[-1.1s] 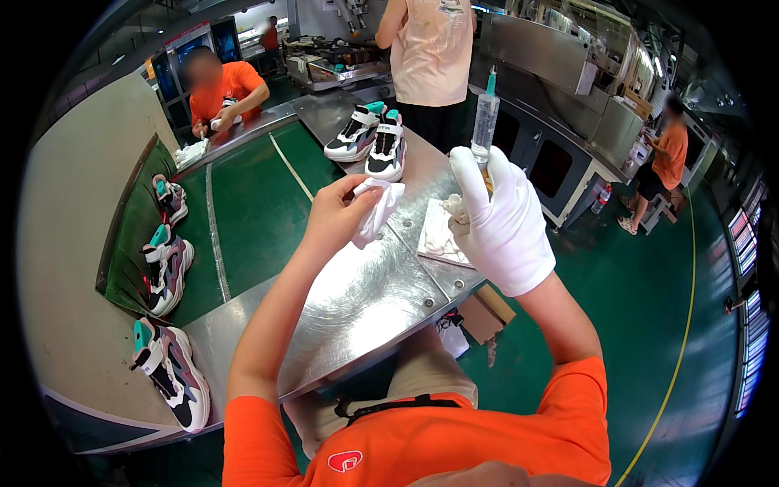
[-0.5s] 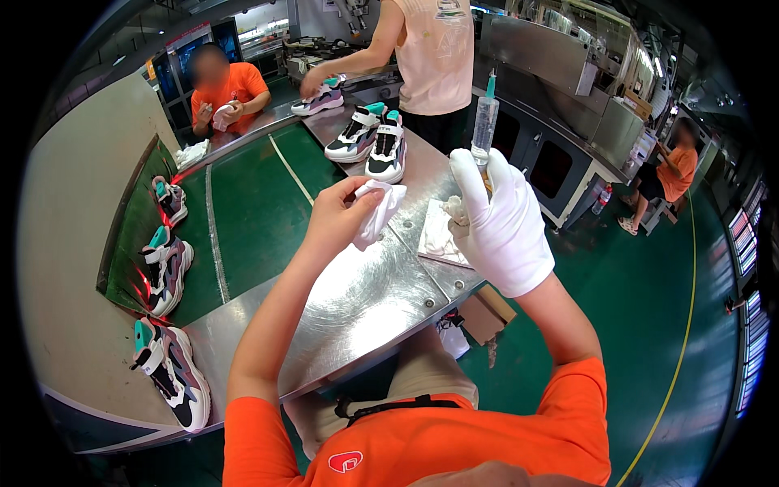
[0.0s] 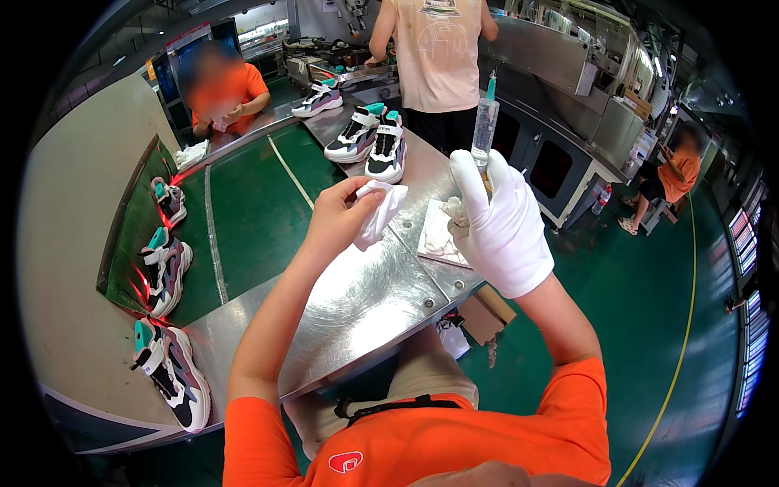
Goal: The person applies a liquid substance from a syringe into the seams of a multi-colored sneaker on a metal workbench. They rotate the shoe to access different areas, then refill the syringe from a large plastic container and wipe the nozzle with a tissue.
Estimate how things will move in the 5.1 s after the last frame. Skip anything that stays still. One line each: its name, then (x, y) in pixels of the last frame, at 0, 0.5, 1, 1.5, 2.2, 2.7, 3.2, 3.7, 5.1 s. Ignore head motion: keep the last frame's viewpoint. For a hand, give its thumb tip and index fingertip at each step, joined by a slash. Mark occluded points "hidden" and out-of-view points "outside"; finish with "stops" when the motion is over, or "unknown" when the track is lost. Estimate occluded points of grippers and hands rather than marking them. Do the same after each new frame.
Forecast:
clear syringe with teal nozzle: (484, 128) (486, 128) (491, 127) (494, 125) (524, 128) (560, 137) (567, 142) (563, 141) (535, 132)
right hand: (472, 210)/(458, 154) (472, 210)/(460, 153) (472, 211)/(463, 152) (478, 209)/(466, 151) (488, 202)/(488, 145) (501, 195)/(517, 140) (509, 193)/(526, 143) (508, 199)/(523, 146) (494, 195)/(506, 144)

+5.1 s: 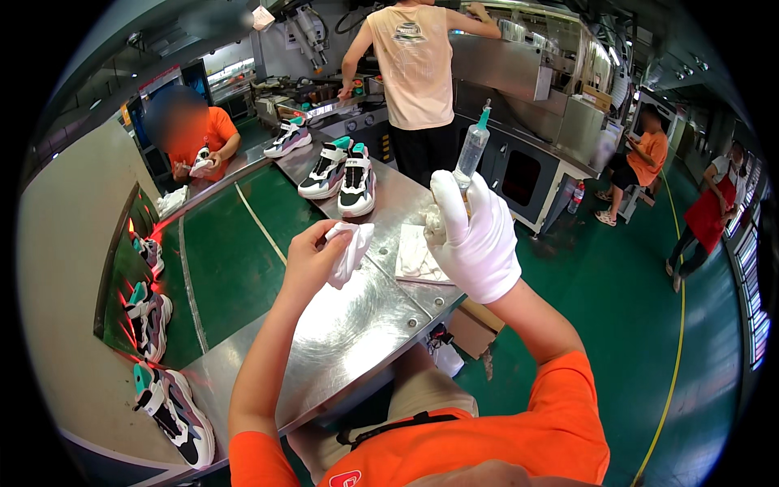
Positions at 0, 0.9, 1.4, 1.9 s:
clear syringe with teal nozzle: (471, 152) (420, 261) (425, 244) (441, 268)
crumpled white cloth: (349, 252) (387, 250) (406, 254) (397, 231)
left hand: (346, 236)/(346, 229) (375, 232)/(384, 231) (408, 228)/(411, 232) (360, 193)/(356, 175)
right hand: (442, 219)/(439, 171) (481, 295)/(435, 258) (487, 280)/(440, 246) (392, 329)/(414, 287)

